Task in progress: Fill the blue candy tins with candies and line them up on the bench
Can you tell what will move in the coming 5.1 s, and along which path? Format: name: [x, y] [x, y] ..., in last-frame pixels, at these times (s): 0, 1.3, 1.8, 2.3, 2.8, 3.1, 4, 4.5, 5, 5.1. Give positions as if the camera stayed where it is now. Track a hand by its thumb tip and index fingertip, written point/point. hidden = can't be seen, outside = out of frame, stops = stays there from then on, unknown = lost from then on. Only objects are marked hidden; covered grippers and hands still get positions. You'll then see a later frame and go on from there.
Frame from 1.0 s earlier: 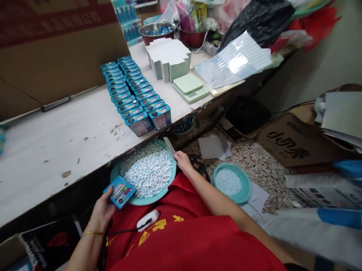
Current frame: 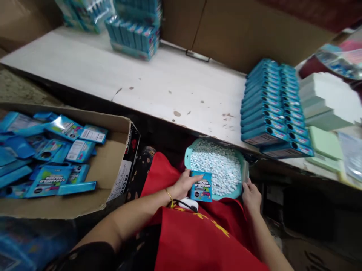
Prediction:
blue candy tin: [201, 187] [188, 168] [191, 165] [189, 163] [188, 165] [190, 165] [191, 173] [190, 173] [195, 174] [194, 173]
narrow metal scoop: [246, 173] [250, 196] [227, 213] [233, 211] [233, 209] [244, 196] [241, 194] [236, 192] [241, 184] [239, 184]
left hand: [205, 176]/[202, 170] [190, 161]/[191, 160] [193, 160]/[195, 158] [191, 158]/[192, 155] [190, 160]/[192, 157] [192, 160]/[194, 156] [194, 167]/[194, 164] [192, 167]/[193, 165] [198, 168]/[198, 164] [197, 167]/[197, 164]
right hand: [244, 183]/[242, 182] [243, 198]/[239, 198] [225, 214]/[223, 219] [233, 216]/[228, 216] [234, 209]/[228, 210] [244, 199]/[237, 200] [237, 194]/[234, 197] [233, 196]/[230, 201] [238, 189]/[237, 193] [235, 189]/[235, 194]

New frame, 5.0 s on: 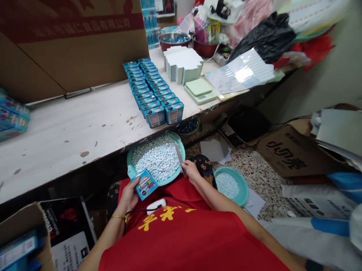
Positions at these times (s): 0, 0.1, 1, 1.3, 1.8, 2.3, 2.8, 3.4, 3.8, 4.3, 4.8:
blue candy tin: [145, 184] [142, 184] [131, 169] [130, 167] [136, 160] [138, 159] [134, 167] [141, 160] [134, 163] [133, 165] [139, 162]
narrow metal scoop: [180, 157] [179, 159] [168, 157] [163, 154] [152, 158] [150, 151] [164, 150] [165, 157] [155, 151] [148, 150] [152, 153]
left hand: [141, 178]/[143, 174] [139, 177]/[142, 174] [131, 170]/[126, 165] [123, 168]/[125, 165] [127, 163]/[129, 160] [134, 166]/[131, 161] [137, 175]/[135, 165] [144, 165]/[141, 159] [137, 170]/[132, 162] [137, 170]/[132, 161] [142, 169]/[137, 160]
right hand: [180, 163]/[182, 166] [179, 165]/[182, 168] [169, 157]/[165, 156] [172, 155]/[169, 155] [164, 155]/[160, 156] [156, 147]/[152, 149] [175, 143]/[171, 147] [166, 156]/[163, 155] [167, 148]/[163, 149] [163, 143]/[156, 145] [161, 148]/[159, 150]

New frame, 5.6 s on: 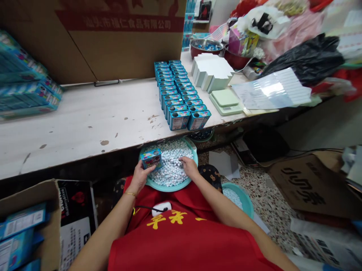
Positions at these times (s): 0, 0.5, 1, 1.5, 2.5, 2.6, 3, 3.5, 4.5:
blue candy tin: [151, 158] [149, 162] [150, 162] [151, 162] [149, 161] [149, 161] [150, 164] stops
narrow metal scoop: [178, 160] [171, 156] [169, 157] [171, 156] [174, 155] [172, 156] [168, 157] [171, 162] [182, 164]
left hand: [155, 166]/[151, 158] [152, 169]/[148, 160] [153, 169]/[149, 160] [153, 168]/[149, 160] [152, 168]/[148, 161] [152, 168]/[149, 160] [152, 170]/[148, 160] [151, 172]/[147, 164] [153, 173]/[149, 165]
right hand: [182, 161]/[177, 160] [186, 154]/[179, 155] [181, 154]/[178, 156] [186, 153]/[181, 155] [189, 156]/[183, 156] [188, 156]/[181, 156] [181, 157]/[179, 159] [186, 160]/[182, 162] [195, 167]/[189, 166]

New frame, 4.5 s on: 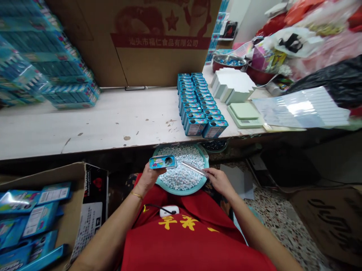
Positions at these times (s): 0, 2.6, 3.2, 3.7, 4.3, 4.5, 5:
blue candy tin: [163, 163] [149, 121] stops
blue candy tin: hidden [106, 210] [141, 219] [160, 166] [168, 160] [169, 161] [165, 162]
narrow metal scoop: [194, 169] [185, 176] [192, 169] [185, 164] [182, 157] [183, 157] [200, 165]
left hand: [167, 170]/[163, 163] [105, 221]/[104, 191] [135, 228]/[149, 215] [161, 172]/[159, 162] [171, 167]/[170, 157] [171, 166]/[170, 156] [166, 165]/[164, 157]
right hand: [207, 173]/[201, 172] [198, 178]/[195, 177] [197, 171]/[192, 169] [195, 165]/[191, 164] [196, 155]/[189, 156] [196, 154]/[190, 155] [211, 166]/[205, 166]

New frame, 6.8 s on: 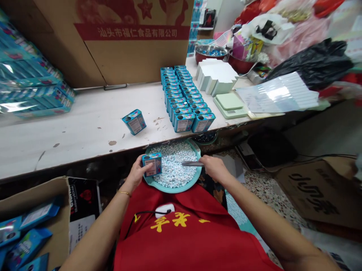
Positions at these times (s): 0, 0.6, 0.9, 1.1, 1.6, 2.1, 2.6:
blue candy tin: [152, 164] [150, 164] [154, 162] [156, 163] [156, 160] [160, 165] [156, 163]
narrow metal scoop: [192, 163] [178, 164] [173, 158] [171, 159] [184, 158] [179, 166] [174, 157]
left hand: [153, 164]/[150, 156] [151, 166]/[146, 158] [157, 168]/[153, 159] [160, 168]/[158, 158] [157, 167]/[153, 158] [160, 164]/[156, 157] [159, 167]/[155, 158]
right hand: [202, 163]/[197, 164] [188, 163]/[183, 162] [188, 158]/[183, 158] [186, 156]/[179, 158] [199, 157]/[192, 158] [186, 164]/[181, 163] [187, 156]/[182, 156]

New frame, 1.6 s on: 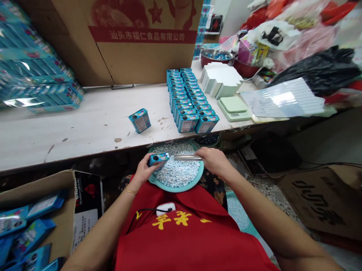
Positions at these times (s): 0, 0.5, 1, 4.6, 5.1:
blue candy tin: [159, 159] [163, 163] [159, 161] [139, 109] [139, 109]
narrow metal scoop: [187, 157] [181, 166] [177, 156] [186, 167] [180, 163]
right hand: [202, 157]/[195, 158] [188, 164]/[183, 163] [190, 156]/[184, 156] [193, 169]/[188, 167] [183, 164]/[179, 162]

